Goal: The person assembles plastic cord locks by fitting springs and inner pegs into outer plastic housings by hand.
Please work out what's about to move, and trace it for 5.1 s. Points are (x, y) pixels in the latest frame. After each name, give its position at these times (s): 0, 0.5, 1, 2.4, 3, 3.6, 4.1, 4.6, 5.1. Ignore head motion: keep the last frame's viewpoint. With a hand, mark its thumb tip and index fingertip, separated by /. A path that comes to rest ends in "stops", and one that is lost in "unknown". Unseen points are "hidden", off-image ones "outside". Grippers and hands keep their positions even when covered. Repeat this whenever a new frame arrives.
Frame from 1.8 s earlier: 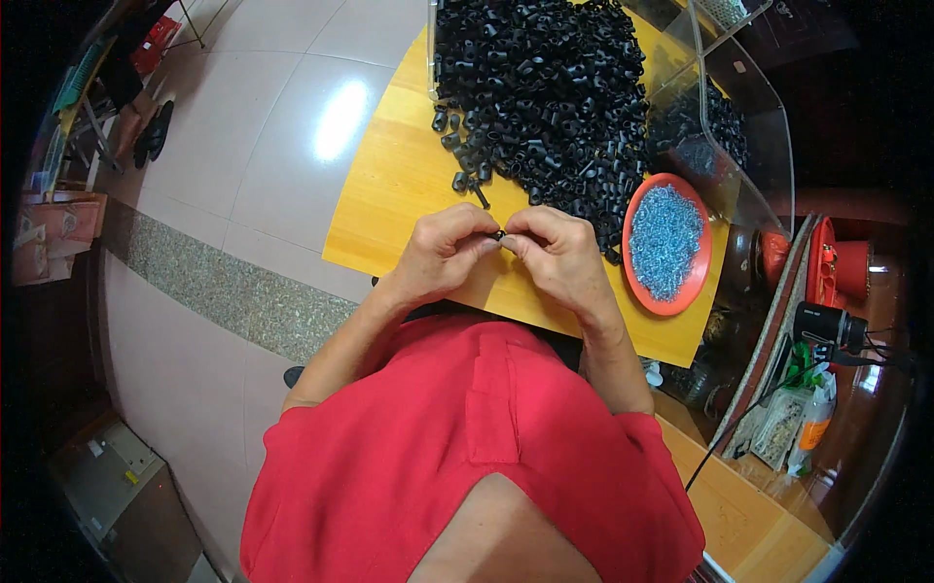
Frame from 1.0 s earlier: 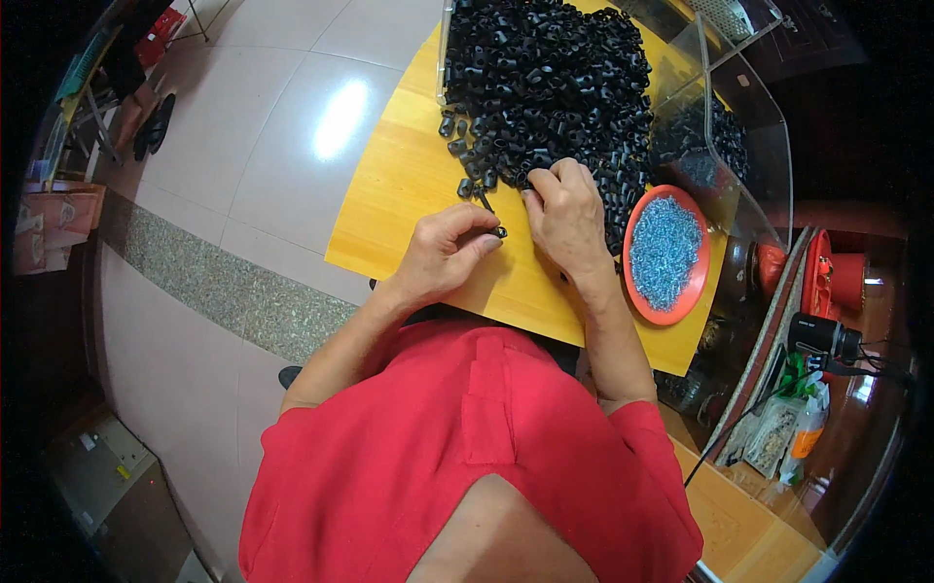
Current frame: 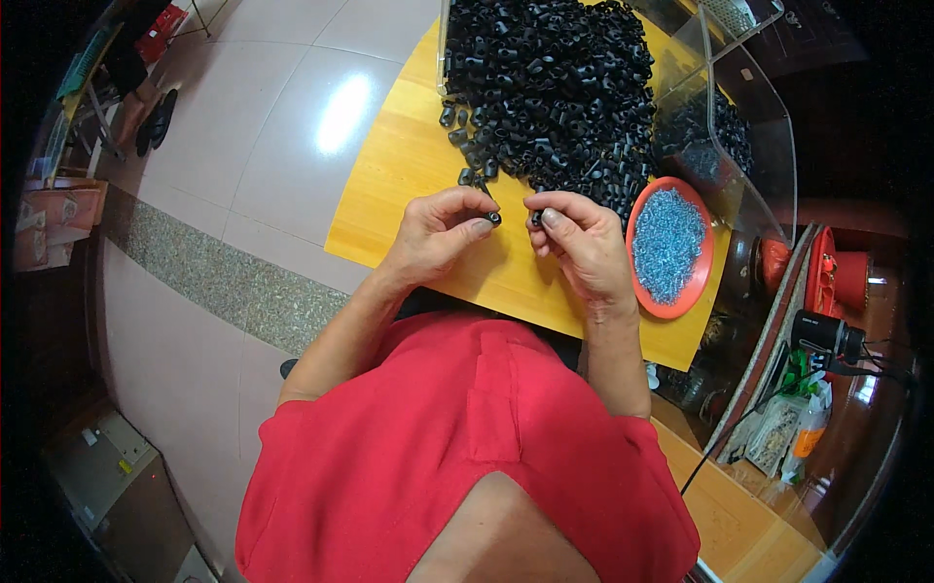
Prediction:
black cord lock housing: (493, 219) (495, 220) (496, 222) (498, 242) (496, 226) hidden hidden hidden hidden
black cord lock peg: (536, 219) (519, 214) (509, 219) hidden hidden hidden hidden hidden hidden
black cord lock housing: hidden hidden hidden hidden hidden hidden hidden (462, 174) (471, 208)
left hand: (486, 225)/(493, 209) (488, 226)/(495, 215) (490, 226)/(498, 215) (488, 241)/(492, 235) (485, 233)/(496, 218) (483, 227)/(490, 201) (468, 207)/(471, 189) (455, 182)/(461, 166) (472, 216)/(474, 198)
right hand: (543, 216)/(531, 203) (522, 220)/(523, 205) (518, 225)/(514, 213) (500, 244)/(504, 232) (500, 228)/(502, 219) (719, 229)/(721, 223) (691, 240)/(692, 228) (711, 228)/(707, 223) (688, 222)/(688, 212)

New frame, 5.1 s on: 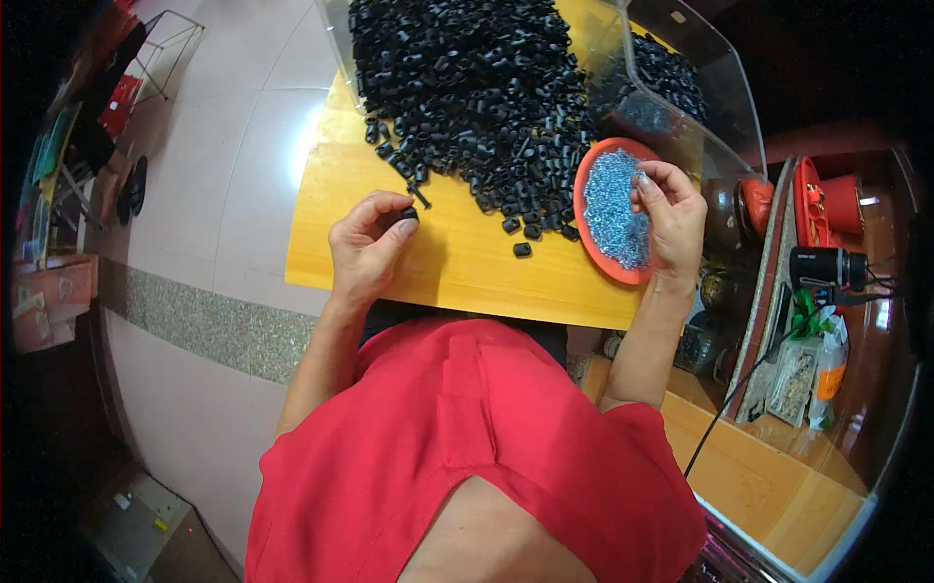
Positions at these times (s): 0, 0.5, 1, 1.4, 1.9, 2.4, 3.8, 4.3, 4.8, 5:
black cord lock housing: (409, 214) (416, 209) (406, 200) (407, 200) (411, 209) (393, 200) (402, 207) (408, 207) (419, 212) (421, 217)
small metal spring: (639, 173) (441, 202) stops
left hand: (412, 221)/(409, 204) (416, 217)/(413, 202) (410, 209)/(406, 191) (407, 207)/(404, 191) (405, 212)/(406, 195) (390, 203)/(392, 186) (393, 209)/(397, 194) (405, 210)/(407, 198) (417, 216)/(417, 202) (418, 218)/(421, 207)
right hand: (637, 179)/(635, 168) (484, 184)/(484, 167) (453, 192)/(451, 184) (457, 183)/(461, 185) (427, 221)/(428, 221) (458, 182)/(461, 176) (425, 202)/(419, 189) (429, 204)/(422, 196) (437, 205)/(435, 200) (437, 209)/(435, 206)

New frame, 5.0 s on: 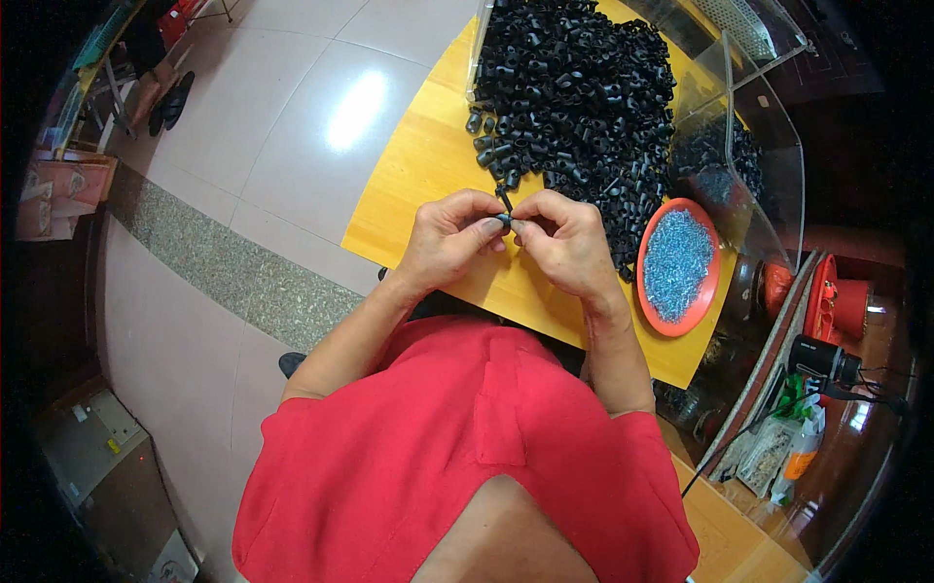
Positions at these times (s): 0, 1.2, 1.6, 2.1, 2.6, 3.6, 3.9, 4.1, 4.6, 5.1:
small metal spring: (524, 213) (524, 213) (524, 213) (544, 191) (530, 194) (510, 222) (513, 224) (522, 221) (541, 202) (541, 202)
left hand: (498, 222)/(503, 212) (486, 207)/(490, 184) (477, 196)/(482, 180) (485, 200)/(489, 183) (489, 204)/(491, 183) (505, 227)/(506, 223) (506, 227)/(504, 225) (514, 222)/(515, 216) (515, 183)/(523, 169) (499, 161)/(507, 147)
right hand: (522, 219)/(520, 215) (722, 181)/(710, 171) (558, 225)/(558, 214) (555, 211)/(557, 185) (546, 207)/(544, 193) (515, 226)/(511, 208) (519, 221)/(512, 209) (571, 187)/(561, 178) (582, 181)/(576, 172) (571, 184)/(563, 174)

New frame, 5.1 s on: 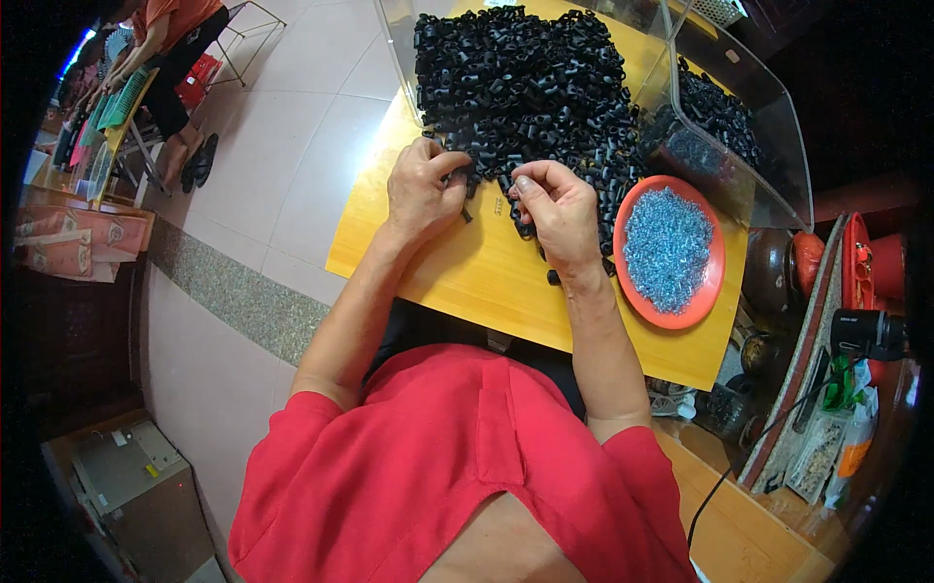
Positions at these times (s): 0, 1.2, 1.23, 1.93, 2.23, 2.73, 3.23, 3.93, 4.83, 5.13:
small metal spring: (514, 179) (495, 187) (494, 187) hidden hidden hidden hidden hidden hidden hidden
black cord lock housing: (457, 175) (485, 188) (484, 188) (483, 200) (458, 182) (435, 164) (448, 174) (462, 227) (468, 236) (478, 241)
black cord lock peg: hidden hidden hidden hidden hidden hidden (486, 178) (484, 227) (476, 235) hidden
left hand: (459, 176)/(464, 161) (477, 200)/(477, 186) (478, 201)/(477, 187) (479, 211)/(479, 197) (458, 186)/(457, 176) (434, 170)/(437, 161) (447, 183)/(447, 170) (454, 231)/(461, 213) (464, 239)/(472, 227) (471, 243)/(478, 233)
right hand: (520, 180)/(513, 173) (505, 189)/(504, 182) (504, 190)/(502, 183) (497, 198)/(500, 190) (516, 182)/(520, 167) (507, 189)/(496, 174) (503, 187)/(494, 179) (490, 230)/(485, 218) (484, 238)/(483, 232) (493, 238)/(493, 234)

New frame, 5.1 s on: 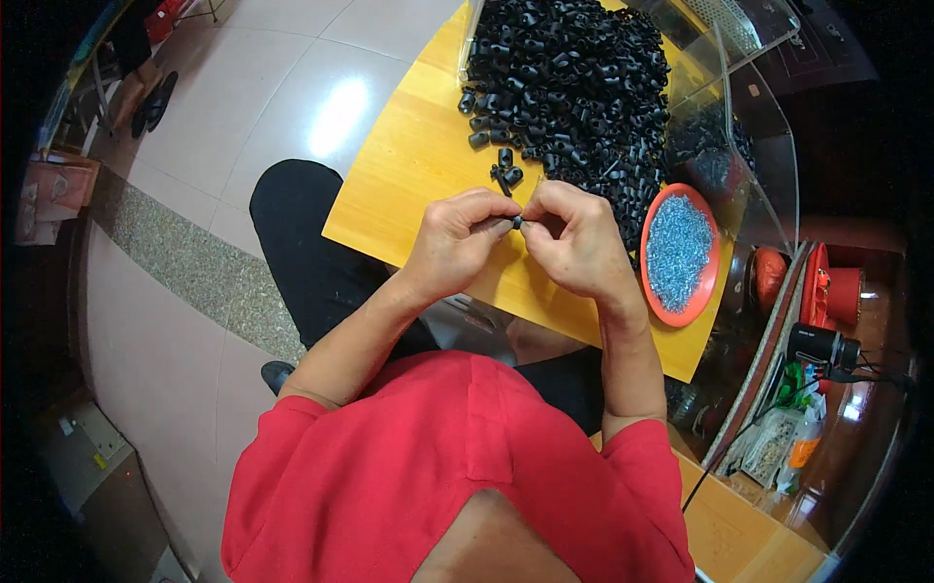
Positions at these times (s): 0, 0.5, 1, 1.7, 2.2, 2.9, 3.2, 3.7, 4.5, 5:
black cord lock housing: hidden hidden hidden hidden hidden hidden hidden (507, 179) (517, 212) (528, 231)
left hand: (505, 222)/(516, 212) (501, 233)/(515, 221) (497, 229)/(500, 188) (505, 225)/(510, 202) (505, 223)/(506, 202) (510, 233)/(513, 212) (499, 214)/(503, 196) (486, 168)/(511, 152) (508, 214)/(510, 205) (516, 233)/(520, 225)
right hand: (537, 222)/(538, 217) (521, 240)/(524, 229) (637, 184)/(635, 178) (697, 258)/(701, 246) (689, 253)/(689, 240) (713, 250)/(715, 245) (709, 246)/(705, 241) (563, 287)/(555, 278) (568, 234)/(562, 221) (553, 232)/(550, 224)

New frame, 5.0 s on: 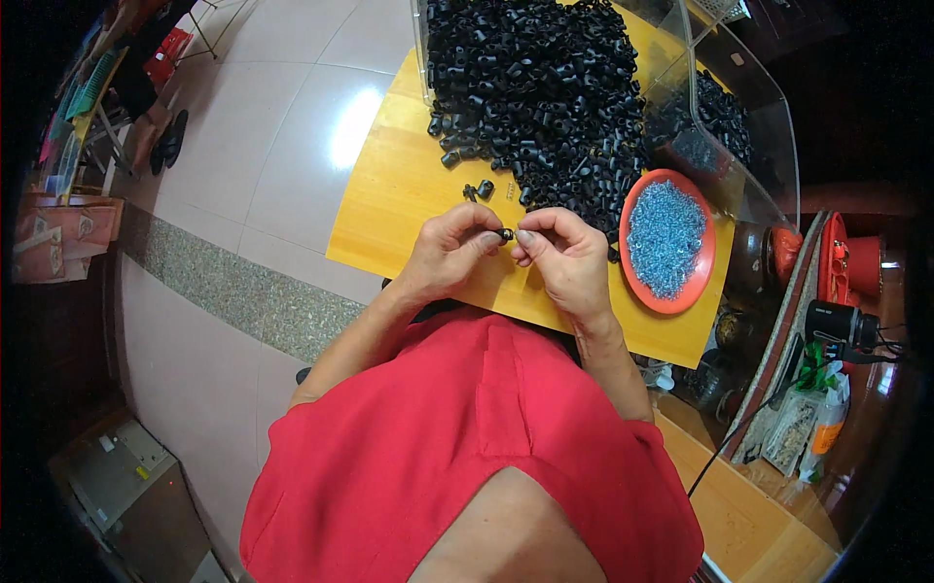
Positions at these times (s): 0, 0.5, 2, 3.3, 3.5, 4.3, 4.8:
black cord lock housing: (505, 235) (504, 237) (495, 214) (501, 227) (501, 229) (507, 228) (506, 236)
black cord lock peg: hidden hidden (529, 213) (507, 226) hidden hidden hidden
left hand: (493, 238)/(496, 230) (494, 239)/(497, 231) (486, 215)/(492, 205) (491, 231)/(499, 222) (492, 235)/(499, 225) stops
right hand: (522, 234)/(519, 227) (512, 237)/(514, 232) (527, 220)/(522, 203) (516, 227)/(512, 224) (518, 228)/(516, 222) (521, 227)/(522, 227) (516, 238)/(515, 236)

